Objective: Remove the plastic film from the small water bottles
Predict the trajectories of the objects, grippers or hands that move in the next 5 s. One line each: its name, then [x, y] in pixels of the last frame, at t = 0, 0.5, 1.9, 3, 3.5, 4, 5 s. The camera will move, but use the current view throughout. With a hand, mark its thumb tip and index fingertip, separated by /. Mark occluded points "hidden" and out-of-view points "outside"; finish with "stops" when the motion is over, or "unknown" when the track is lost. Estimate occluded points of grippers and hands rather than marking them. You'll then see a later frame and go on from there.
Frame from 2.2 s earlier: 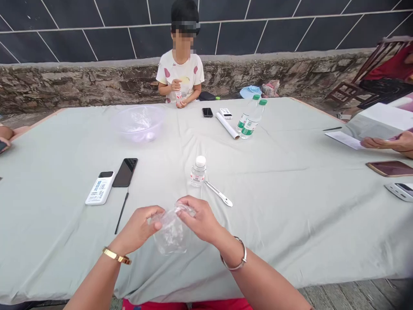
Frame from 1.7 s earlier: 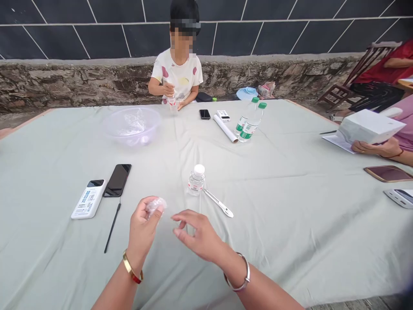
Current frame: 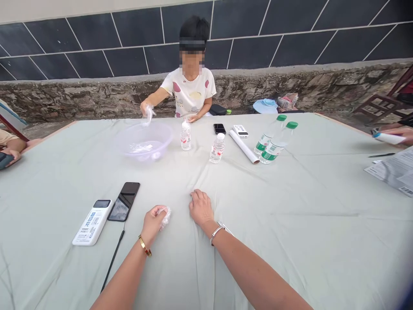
small water bottle with red label: [186, 136] [186, 136] [186, 168] [172, 279] [173, 283] [172, 281] [173, 270]
clear plastic film: [165, 215] [151, 152] hidden hidden hidden hidden hidden
clear plastic film: [186, 135] [186, 135] [185, 166] [169, 304] outside outside [175, 309]
white utility knife: hidden hidden hidden [223, 232] [196, 234] [232, 235] [244, 242]
left hand: [170, 207]/[168, 209] [145, 149]/[150, 155] [171, 255]/[176, 258] [172, 259]/[177, 260] [172, 262]/[180, 264] [170, 262]/[179, 260] [177, 272]/[176, 257]
right hand: [194, 201]/[190, 194] [194, 202]/[190, 195] [180, 182]/[188, 175] [231, 234]/[227, 235] [199, 233]/[195, 239] [236, 236]/[230, 233] [187, 258]/[191, 269]

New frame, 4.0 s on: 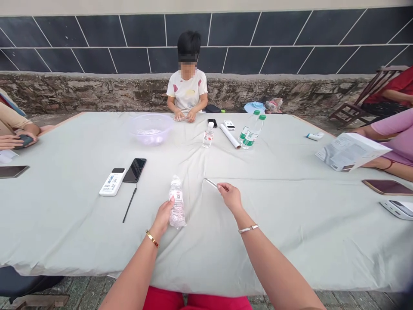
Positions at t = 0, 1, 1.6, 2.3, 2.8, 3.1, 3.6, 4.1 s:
small water bottle with red label: [176, 203] [177, 199] [187, 200] [172, 200] [168, 198] [164, 198] stops
clear plastic film: [177, 206] [181, 203] [193, 205] [193, 205] [189, 204] [189, 204] [189, 202] [176, 196]
white utility knife: [216, 186] [225, 192] stops
left hand: [175, 197]/[180, 201] [179, 200]/[178, 198] [183, 197]/[180, 193] [169, 195]/[164, 189] [166, 195]/[159, 189] [162, 196]/[154, 188] [154, 191]/[155, 197] [154, 197]/[155, 203]
right hand: [218, 186]/[215, 187] [185, 198]/[188, 205] [200, 195]/[201, 201] [205, 198]/[205, 205] [209, 202]/[209, 206] [210, 203]/[210, 207] [213, 197]/[215, 196] [190, 188]/[185, 187]

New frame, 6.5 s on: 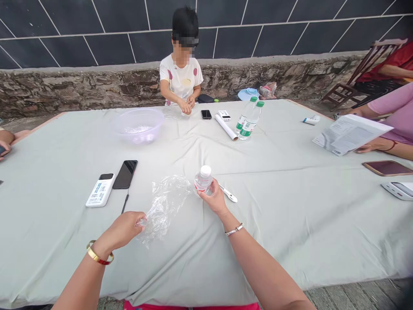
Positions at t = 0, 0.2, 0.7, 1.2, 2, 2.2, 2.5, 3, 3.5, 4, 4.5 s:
small water bottle with red label: [203, 180] [203, 180] [204, 182] [204, 182] [204, 182] [203, 172] [205, 138] [204, 132] stops
clear plastic film: [165, 205] [163, 221] [179, 260] [155, 210] [160, 187] [160, 176] [153, 163] [139, 108] [140, 123] hidden hidden
left hand: [142, 224]/[146, 223] [154, 252]/[152, 259] [176, 235]/[171, 233] [145, 191]/[141, 190] [159, 178]/[152, 181] [157, 169]/[151, 172] [150, 160]/[146, 162] [146, 112]/[136, 115] [168, 174]/[169, 177] [173, 207]/[174, 212] [172, 209]/[173, 212]
right hand: [199, 191]/[204, 179] [198, 190]/[205, 177] [186, 237]/[161, 232] [174, 232]/[178, 238] [203, 197]/[213, 181] [198, 180]/[202, 173] [199, 146]/[205, 142] [200, 144]/[207, 138] [197, 189]/[194, 178] [199, 201]/[196, 193] [200, 201]/[196, 194]

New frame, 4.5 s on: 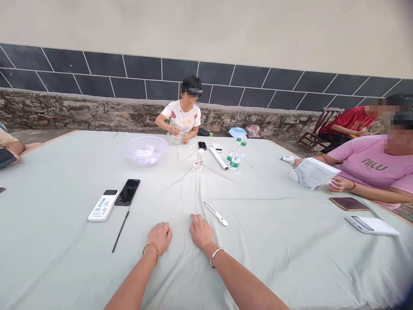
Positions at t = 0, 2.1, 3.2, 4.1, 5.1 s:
small water bottle with red label: [179, 137] [178, 154] [184, 213] hidden [189, 209]
clear plastic film: [179, 137] [179, 154] [181, 222] hidden [184, 219]
white utility knife: [216, 214] hidden [204, 211] [213, 212] [216, 211]
left hand: [168, 229]/[168, 233] [175, 225]/[177, 232] [178, 216]/[179, 219] unknown
right hand: [194, 223]/[190, 217] [177, 165]/[182, 163] [208, 213]/[206, 213] [215, 218]/[214, 212] [189, 210]/[189, 214]

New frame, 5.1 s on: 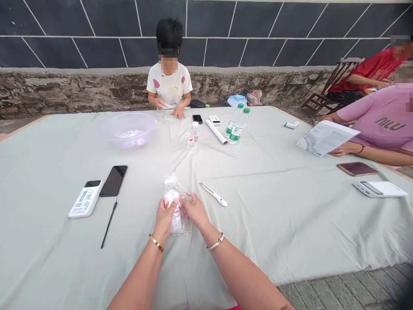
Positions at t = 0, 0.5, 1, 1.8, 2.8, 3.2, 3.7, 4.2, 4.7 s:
small water bottle with red label: [174, 205] [181, 200] [159, 192] [141, 208] [177, 204] [189, 192] [193, 176] stops
clear plastic film: [177, 207] [181, 204] [178, 206] [177, 209] [174, 207] [162, 208] [149, 205] [148, 202] [156, 228]
left hand: [176, 199]/[172, 197] [175, 197]/[173, 189] [159, 188]/[154, 181] [145, 198]/[143, 198] [149, 218]/[149, 209] [136, 227]/[133, 232] [116, 212]/[113, 217] [118, 203]/[117, 205] [154, 194]/[156, 197]
right hand: [185, 195]/[185, 198] [188, 195]/[187, 202] [199, 198]/[197, 201] [203, 197]/[204, 189] [171, 203]/[176, 200] [185, 195]/[188, 187] [186, 184]/[195, 172] [188, 182]/[199, 171] [159, 235]/[156, 214]

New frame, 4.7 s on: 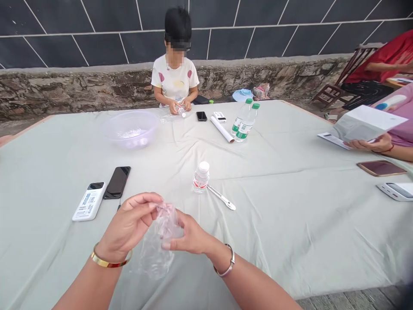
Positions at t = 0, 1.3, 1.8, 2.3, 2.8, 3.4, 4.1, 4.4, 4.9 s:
small water bottle with red label: [201, 178] [203, 174] [199, 154] [197, 130] stops
clear plastic film: [161, 239] [142, 172] [135, 119] [137, 128] [137, 128] hidden hidden hidden hidden
left hand: [158, 203]/[161, 205] [145, 159]/[140, 157] [141, 119]/[132, 117] [151, 181]/[153, 179] [185, 218]/[191, 211] [178, 248]/[182, 246] [174, 241]/[179, 244] stops
right hand: [165, 246]/[161, 221] [197, 182]/[203, 173] [195, 164]/[201, 160] [194, 138]/[201, 135] unknown

